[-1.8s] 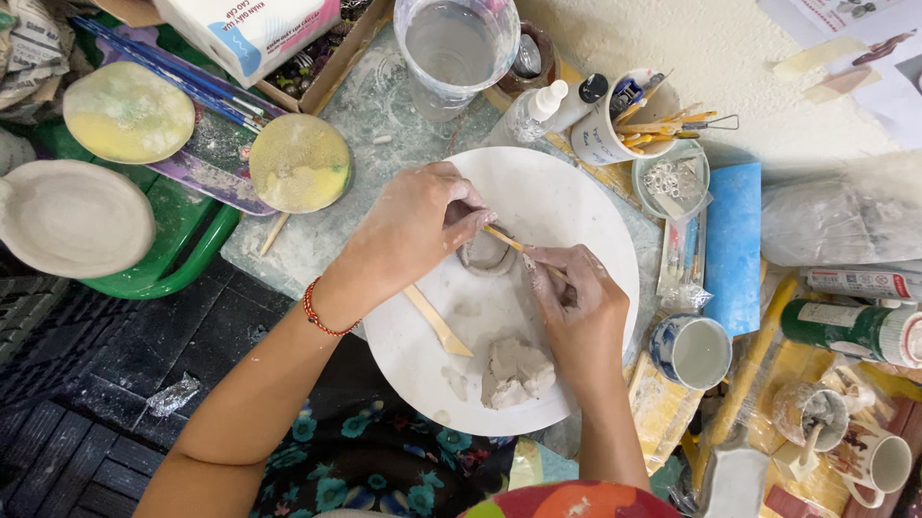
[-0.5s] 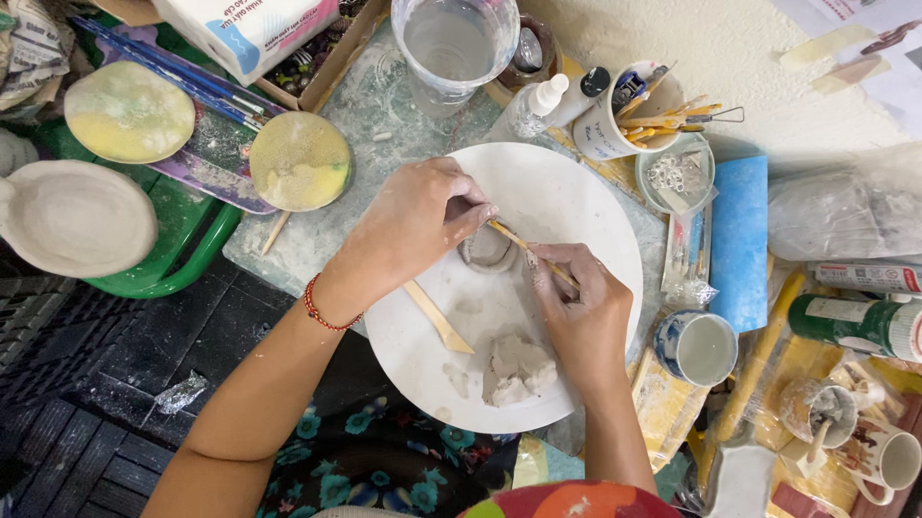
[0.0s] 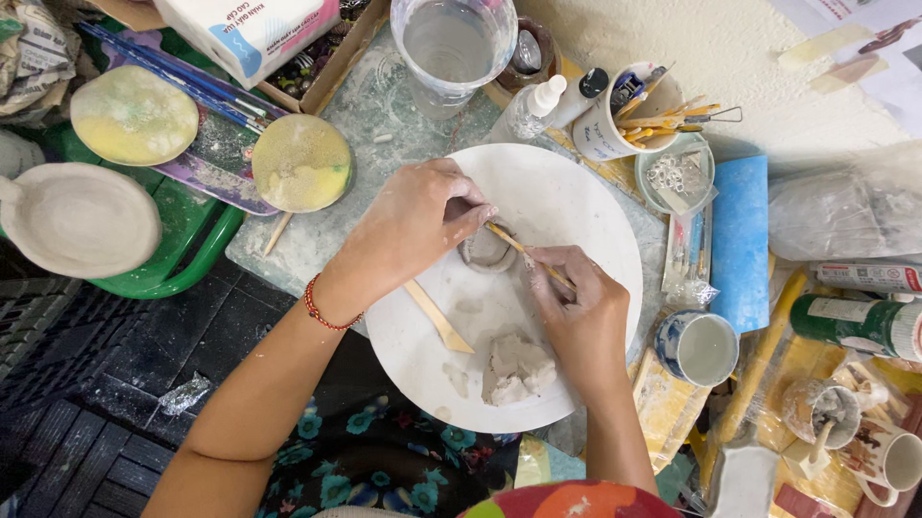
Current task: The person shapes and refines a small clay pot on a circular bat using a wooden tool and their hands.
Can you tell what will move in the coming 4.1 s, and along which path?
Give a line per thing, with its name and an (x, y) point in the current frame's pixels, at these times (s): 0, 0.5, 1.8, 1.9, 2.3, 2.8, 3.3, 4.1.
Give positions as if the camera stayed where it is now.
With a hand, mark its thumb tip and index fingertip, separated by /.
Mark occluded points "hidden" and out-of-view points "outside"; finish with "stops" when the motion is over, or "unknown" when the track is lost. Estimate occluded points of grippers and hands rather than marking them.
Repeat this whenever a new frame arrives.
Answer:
thin wooden modeling stick: (529, 253) (751, 397) (541, 254) (530, 254) (522, 248) (524, 247) (524, 252) (536, 251)
small clay pot: (488, 245) (481, 249) (470, 259) stops
lump of gray clay: (517, 370) (532, 369) (552, 363) stops
left hand: (489, 215)/(479, 210) (483, 222)/(473, 214) (471, 237)/(463, 228) (473, 238)/(464, 228) (474, 233)/(464, 222) stops
right hand: (534, 271)/(537, 258) (747, 402)/(760, 408) (550, 262)/(552, 254) (541, 262)/(540, 252) (530, 258)/(528, 245) (535, 257)/(535, 246) (535, 261)/(534, 251) (541, 264)/(546, 254)

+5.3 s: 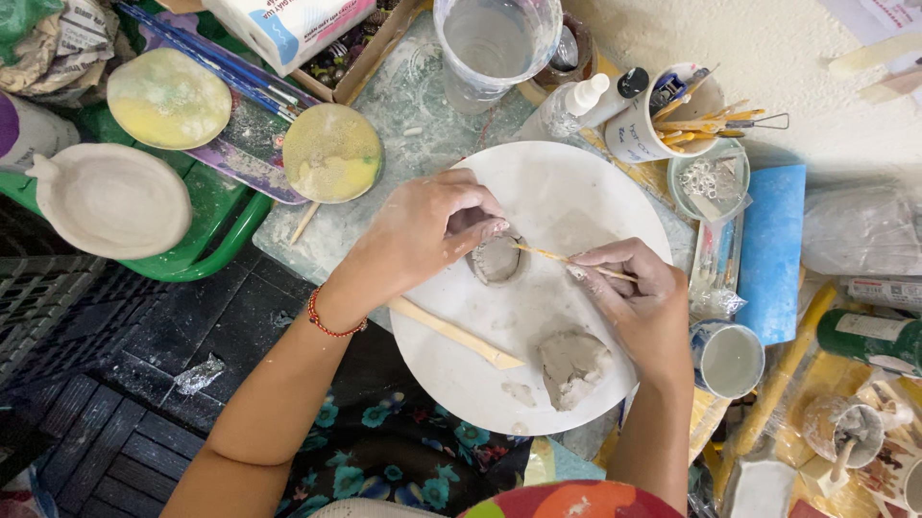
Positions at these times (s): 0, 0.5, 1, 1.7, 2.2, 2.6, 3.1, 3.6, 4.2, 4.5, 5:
thin wooden modeling stick: (572, 262) (562, 260) (559, 257) (594, 291) (521, 330) (517, 311) (506, 309) (511, 312) stops
small clay pot: (496, 258) (495, 258) (493, 257) (490, 269) (488, 279) stops
lump of gray clay: (575, 367) (575, 367) (575, 367) (591, 356) (600, 348) (605, 340) stops
flat wooden clay knife: (457, 334) (457, 334) (457, 334) (462, 351) (461, 369) stops
left hand: (502, 232)/(497, 219) (506, 232)/(500, 222) (504, 231)/(495, 222) (496, 244)/(486, 234) (492, 257)/(486, 245) stops
right hand: (582, 273)/(588, 263) (572, 270)/(580, 262) (566, 270)/(571, 258) (614, 301)/(620, 286) (523, 343)/(537, 343) (521, 326)/(532, 323) (507, 330)/(518, 322) (511, 327)/(524, 323) (511, 331)/(525, 327) stops

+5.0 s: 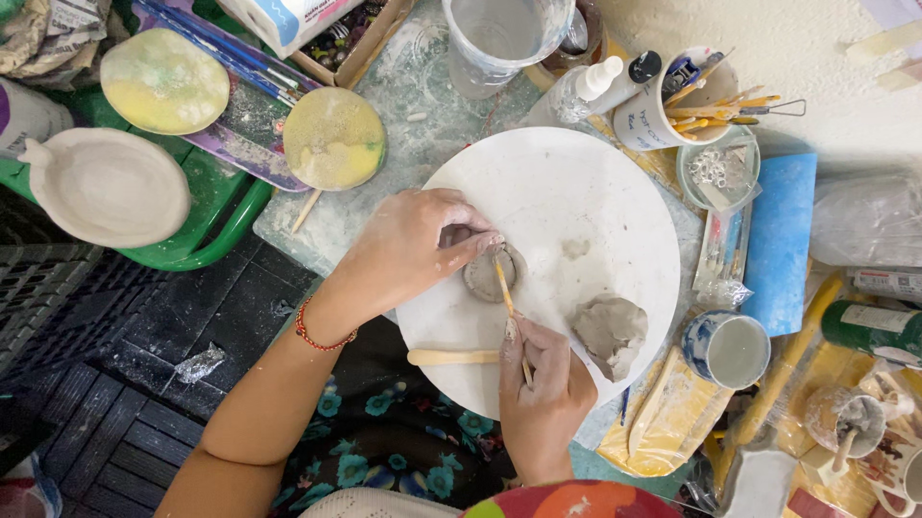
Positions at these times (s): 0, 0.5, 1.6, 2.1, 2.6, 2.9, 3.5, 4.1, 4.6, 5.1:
thin wooden modeling stick: (511, 312) (508, 306) (546, 349) (556, 380) (565, 385) (566, 385) (599, 412) (609, 463) (585, 465) (605, 461)
small clay pot: (493, 272) (493, 273) (497, 309) (524, 326) stops
lump of gray clay: (611, 334) (611, 334) (624, 277) (624, 246) stops
flat wooden clay knife: (461, 357) (461, 357) (542, 377) (582, 353) (595, 350) stops
left hand: (494, 245)/(488, 235) (493, 245)/(487, 235) (503, 336)/(513, 291) (531, 366)/(547, 288) (537, 359)/(555, 294) (539, 354)/(554, 296) (525, 387)/(539, 368) (524, 409)/(521, 433) (521, 398)/(520, 449) (525, 403)/(517, 448)
right hand: (512, 327)/(525, 324) (507, 322)/(518, 316) (575, 371)/(567, 370) (584, 396)/(574, 391) (599, 406)/(583, 405) (602, 408)/(587, 408) (617, 434)/(625, 420) (652, 476)/(651, 456) (665, 476)/(659, 462) (646, 459)/(635, 450)

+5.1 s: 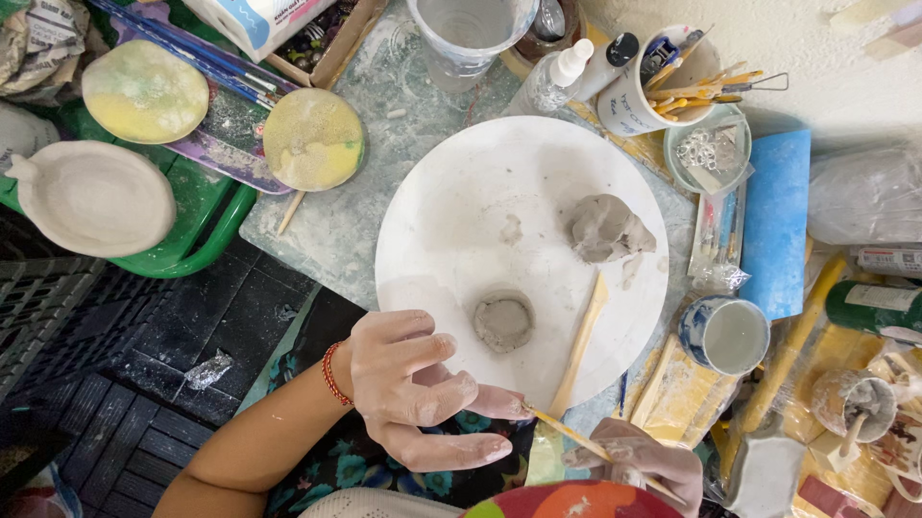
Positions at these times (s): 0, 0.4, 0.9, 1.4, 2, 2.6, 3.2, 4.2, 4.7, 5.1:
thin wooden modeling stick: (602, 453) (590, 365) (582, 343) (549, 379) (550, 380) (527, 374) (557, 380) (736, 383) (581, 350) (555, 320)
small clay pot: (503, 321) (503, 321) (503, 321) (513, 323) (523, 320) (523, 320) (523, 320) (515, 318) stops
flat wooden clay knife: (579, 342) (579, 342) (579, 342) (593, 326) stops
left hand: (514, 398)/(500, 444) (491, 283)/(468, 223) (474, 304)/(489, 252) (474, 349)/(506, 263) (488, 346)/(525, 266) (499, 344)/(529, 265) (491, 346)/(530, 266) (496, 307)/(485, 245) (500, 301)/(490, 240) (497, 302)/(481, 273)
right hand: (643, 450)/(633, 441) (616, 371)/(620, 371) (602, 346)/(615, 355) (560, 399)/(578, 391) (560, 394)/(572, 390) (533, 393)/(546, 389) (567, 390)/(584, 389) (726, 381)/(734, 379) (587, 359)/(603, 349) (564, 330)/(570, 312)

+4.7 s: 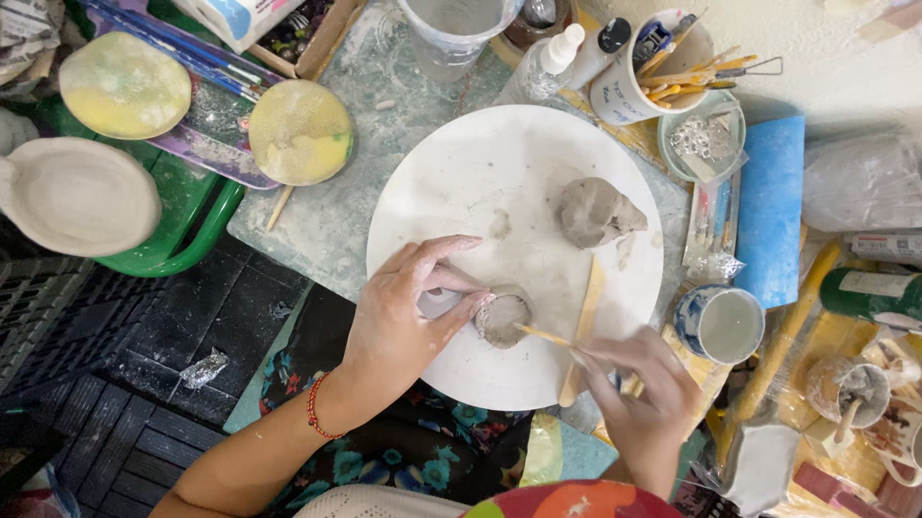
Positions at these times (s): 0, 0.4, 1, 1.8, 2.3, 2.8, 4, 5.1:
thin wooden modeling stick: (573, 345) (547, 315) (547, 316) (549, 312) (550, 305) (554, 305) (549, 336) (556, 352)
small clay pot: (501, 315) (500, 317) (501, 318) (502, 317) (503, 316) (504, 315) (510, 318) (535, 320)
lump of gray clay: (598, 211) (598, 211) (598, 211) (598, 211) (598, 211) (598, 211) (598, 211) (575, 190)
flat wooden clay knife: (582, 327) (582, 327) (582, 327) (582, 327) (582, 327) (582, 327) (582, 327) (606, 289)
left hand: (488, 300)/(474, 238) (486, 300)/(467, 272) (486, 299)/(458, 290) (483, 299)/(446, 298) (486, 298)/(447, 296) (480, 301)/(467, 290) (512, 295)/(471, 288) (509, 327)/(504, 306)
right hand: (580, 354)/(596, 344) (556, 325)/(561, 307) (553, 324)/(561, 308) (555, 320)/(564, 305) (558, 315)/(566, 297) (564, 315)/(570, 302) (551, 347)/(565, 344) (558, 366)/(574, 365)

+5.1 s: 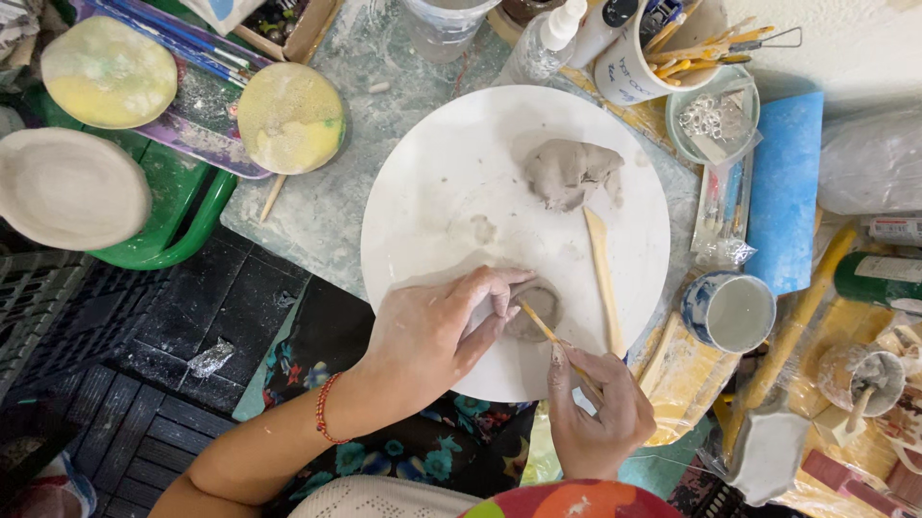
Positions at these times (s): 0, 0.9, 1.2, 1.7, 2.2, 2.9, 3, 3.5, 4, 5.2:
thin wooden modeling stick: (556, 341) (556, 343) (557, 344) (562, 350) (558, 345) (573, 344) (571, 342) (568, 347) (608, 382) (654, 348)
small clay pot: (532, 311) (536, 311) (536, 311) (536, 311) (536, 310) (544, 309) (543, 308) (542, 309) (543, 309) (576, 234)
lump of gray clay: (571, 173) (574, 172) (574, 172) (574, 172) (574, 172) (574, 172) (574, 172) (574, 172) (574, 172) (443, 259)
flat wooden clay knife: (604, 281) (612, 277) (612, 277) (612, 277) (612, 277) (612, 277) (612, 277) (612, 277) (612, 277) (533, 164)
left hand: (504, 318)/(498, 296) (532, 288)/(509, 274) (533, 287)/(509, 275) (532, 286)/(509, 275) (532, 284)/(508, 273) (529, 284)/(524, 272) (528, 286)/(529, 275) (523, 289)/(526, 277) (523, 286)/(527, 272) (554, 305)/(567, 233)
right hand: (558, 356)/(575, 355) (555, 360)/(572, 354) (559, 359)/(573, 353) (563, 361)/(578, 360) (558, 359)/(572, 355) (574, 356)/(588, 356) (571, 353)/(585, 353) (569, 360)/(584, 357) (622, 400)/(619, 394) (653, 359)/(678, 362)

